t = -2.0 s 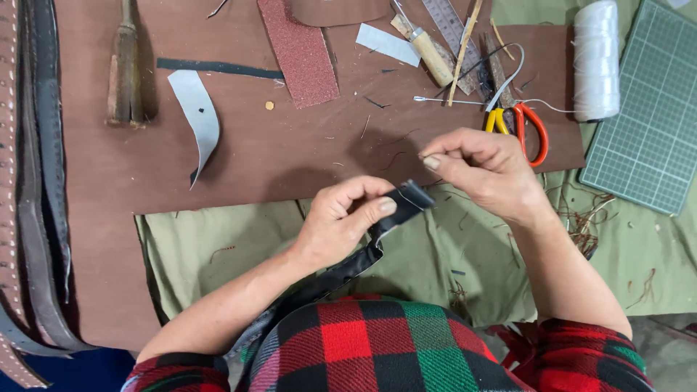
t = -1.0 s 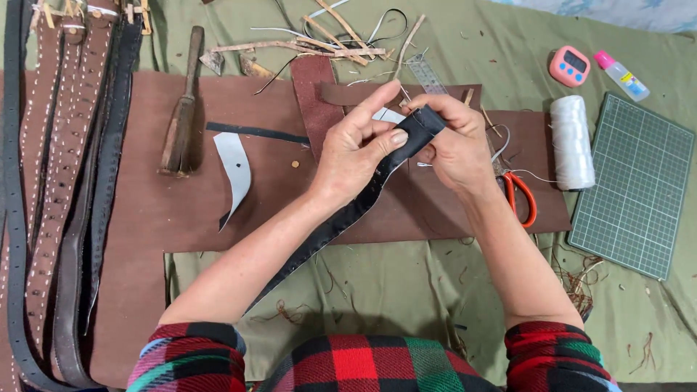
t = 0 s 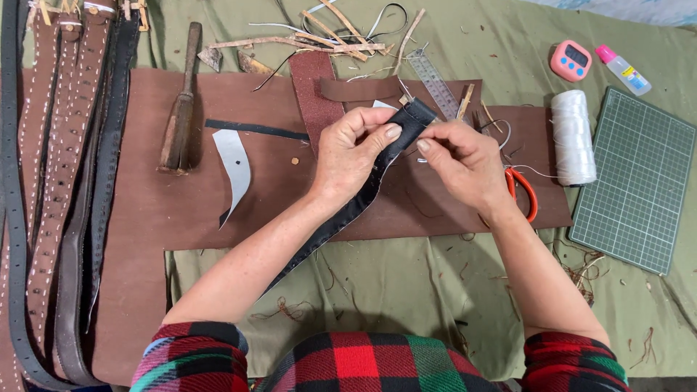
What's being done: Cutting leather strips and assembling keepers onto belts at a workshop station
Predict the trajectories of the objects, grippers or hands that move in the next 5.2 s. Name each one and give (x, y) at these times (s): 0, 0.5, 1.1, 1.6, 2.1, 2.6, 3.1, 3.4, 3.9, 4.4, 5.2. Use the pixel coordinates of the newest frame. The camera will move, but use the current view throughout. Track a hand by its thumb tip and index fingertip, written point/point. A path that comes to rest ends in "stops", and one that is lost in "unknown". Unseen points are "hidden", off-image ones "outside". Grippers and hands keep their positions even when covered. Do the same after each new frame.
black leather belt: (343, 218) (336, 222) (410, 178) (400, 186) (391, 183) (387, 186) (412, 206) (415, 196) (307, 241) (327, 235) (324, 228)
left hand: (399, 126)/(393, 110) (402, 137)/(400, 122) (412, 162)/(414, 151) (406, 171)/(406, 157) (399, 169)/(398, 152) (393, 168)/(388, 147) (416, 196)/(410, 176) (410, 211)/(400, 182) (285, 269)/(282, 232) (381, 193)/(385, 177) (375, 179)/(376, 167)
right hand: (422, 138)/(420, 135) (446, 161)/(432, 154) (409, 150)/(423, 144) (397, 144)/(403, 133) (400, 129)/(409, 128) (667, 104)/(654, 111) (428, 198)/(428, 185) (427, 187)/(430, 188) (388, 193)/(390, 197) (391, 189)/(393, 190) (384, 171)/(383, 173)

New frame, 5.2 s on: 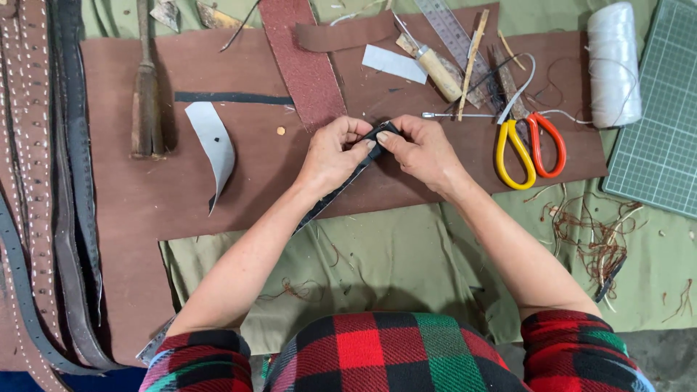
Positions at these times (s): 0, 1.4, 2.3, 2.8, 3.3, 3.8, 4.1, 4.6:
black leather belt: (321, 205) (330, 199) (326, 203) (324, 205) (323, 204) (316, 205) (296, 205) (315, 206)
red sandpaper strip with tan backing: (305, 65) (305, 65) (305, 65) (297, 54) (324, 25) (390, 67) (408, 140) (408, 144)
short brown leather strip: (345, 33) (345, 33) (305, 45) (344, 38) stops
long pale twig: outside outside outside outside (251, 22) (267, 25) stops
left hand: (373, 144)/(374, 130) (368, 146)/(369, 135) (366, 147)/(356, 148) (365, 147)/(355, 148) (365, 148)/(366, 141) (362, 147)/(363, 130) (332, 125)/(327, 112) (357, 143)/(352, 129)
right hand: (383, 134)/(382, 136) (406, 32)/(404, 28) (304, 96)/(312, 34) (288, 97)/(292, 6) (335, 56)/(336, 44) (419, 105)/(413, 85) (419, 161)/(403, 150) (417, 170)/(427, 124)

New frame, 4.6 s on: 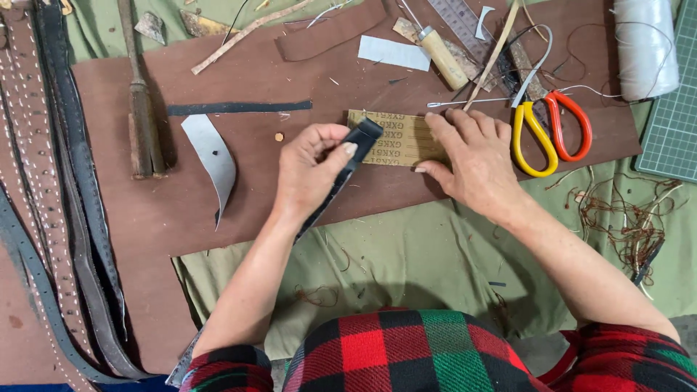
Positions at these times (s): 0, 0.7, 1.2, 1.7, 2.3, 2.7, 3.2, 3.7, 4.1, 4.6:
black leather belt: (316, 216) (340, 201) (371, 152) (373, 145) (373, 143) (339, 201) (356, 180) (242, 286) (233, 306) (243, 305)
red sandpaper strip with tan backing: (412, 139) (393, 155) (393, 155) (393, 155) (393, 155) (393, 155) (408, 153) (272, 16) (263, 9) (263, 9)
short black leather piece with pale backing: (216, 161) (216, 161) (216, 161) (216, 161) (216, 161) (216, 161) (216, 161) (216, 161) (208, 145) (288, 128)
left hand: (355, 146)/(348, 131) (368, 135)/(362, 122) (368, 135)/(362, 122) (368, 132)/(360, 113) (367, 135)/(358, 117) (366, 136)/(357, 117) (353, 171)/(341, 149) (345, 206)/(333, 195) (347, 246)/(338, 225) (356, 229)/(350, 208)
right hand: (422, 168)/(429, 118) (387, 127)/(382, 117) (382, 124)/(376, 109) (381, 125)/(375, 112) (380, 126)/(374, 111) (392, 135)/(396, 107) (427, 144)/(422, 126) (298, 60)/(288, 55) (198, 206)/(217, 188) (301, 124)/(299, 101)

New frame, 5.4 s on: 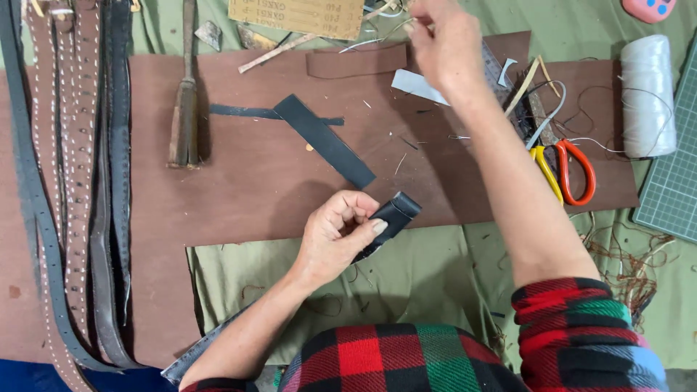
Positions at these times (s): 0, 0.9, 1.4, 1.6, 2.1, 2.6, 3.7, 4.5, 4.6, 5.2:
black leather belt: (376, 242) (382, 232) (346, 249) (346, 250) (351, 249) (356, 241) (350, 250) (352, 248) (353, 248) (357, 236)
short black leather piece with pale backing: (325, 142) (325, 142) (325, 142) (325, 142) (325, 142) (315, 134) (365, 139) (377, 144) stops
short brown leather strip: (356, 61) (382, 103) (401, 154) (394, 166) (375, 94) (356, 59) stops
left hand: (379, 224)/(376, 212) (387, 223)/(380, 205) (371, 197)/(360, 168) (369, 197)/(354, 163) (368, 198)/(348, 168) (366, 205)/(343, 175) (362, 209)/(344, 181) (366, 209)/(347, 183) (366, 207)/(347, 183) (393, 180)/(379, 158)
right hand: (413, 26)/(408, 18) (424, 117)/(425, 108) (434, 170)/(436, 164) (439, 177)/(438, 172) (432, 91)/(437, 85) (330, 171)/(334, 132) (379, 147)/(373, 139) (404, 163)/(389, 144) (413, 170)/(405, 161) (429, 165)/(426, 152)

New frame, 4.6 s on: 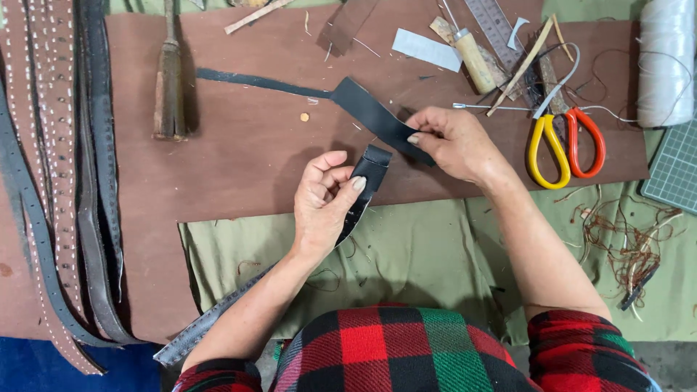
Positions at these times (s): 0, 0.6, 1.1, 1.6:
left hand: (363, 181)/(344, 155) (391, 152)/(378, 129) stops
right hand: (413, 141)/(405, 132) (430, 135)/(427, 121) (409, 144)/(408, 117) (408, 144)/(407, 117)

